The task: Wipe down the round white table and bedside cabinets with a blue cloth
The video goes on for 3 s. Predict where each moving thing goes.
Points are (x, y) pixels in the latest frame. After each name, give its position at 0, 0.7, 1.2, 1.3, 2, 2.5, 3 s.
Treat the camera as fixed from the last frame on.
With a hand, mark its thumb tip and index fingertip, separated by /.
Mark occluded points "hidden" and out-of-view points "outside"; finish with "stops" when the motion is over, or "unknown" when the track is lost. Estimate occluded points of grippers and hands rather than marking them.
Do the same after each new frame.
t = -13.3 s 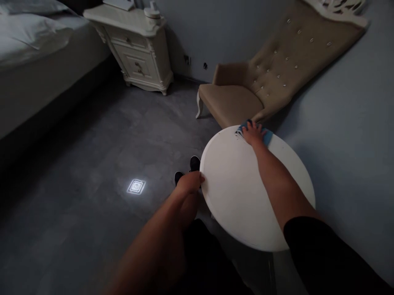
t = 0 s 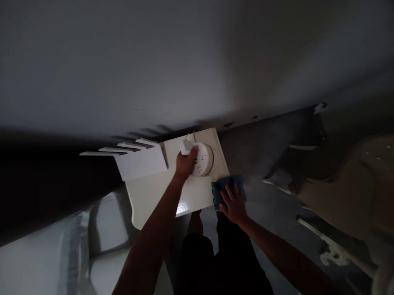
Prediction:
blue cloth: (228, 192) (222, 198) (192, 187) (189, 178) (179, 142) (184, 159) (190, 179)
right hand: (221, 202)/(218, 190) (214, 214)/(211, 203) (183, 198)/(182, 185) (180, 189)/(179, 175) (173, 149)/(172, 138) (179, 167)/(178, 157) (186, 188)/(183, 174)

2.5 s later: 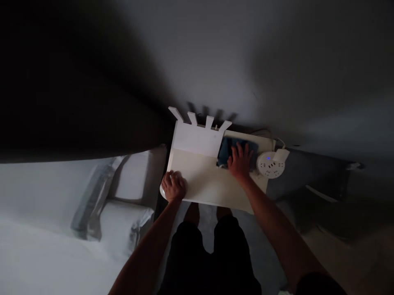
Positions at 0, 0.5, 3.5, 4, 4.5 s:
blue cloth: (237, 153) (233, 174) (190, 159) (235, 170) (176, 178)
right hand: (230, 158)/(231, 149) (225, 180)/(228, 166) (168, 156)/(173, 148) (224, 169)/(232, 158) (167, 187)/(166, 173)

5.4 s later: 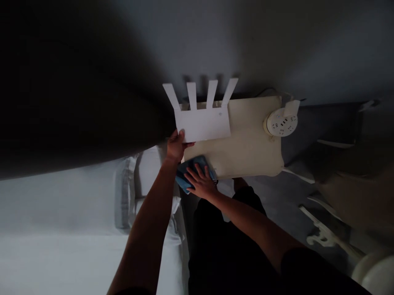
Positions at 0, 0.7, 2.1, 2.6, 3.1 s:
blue cloth: (195, 174) (252, 169) (247, 167) (264, 166) (191, 169)
right hand: (190, 188)/(185, 174) (240, 179)/(245, 168) (240, 178)/(240, 166) (254, 177)/(257, 164) (191, 184)/(184, 170)

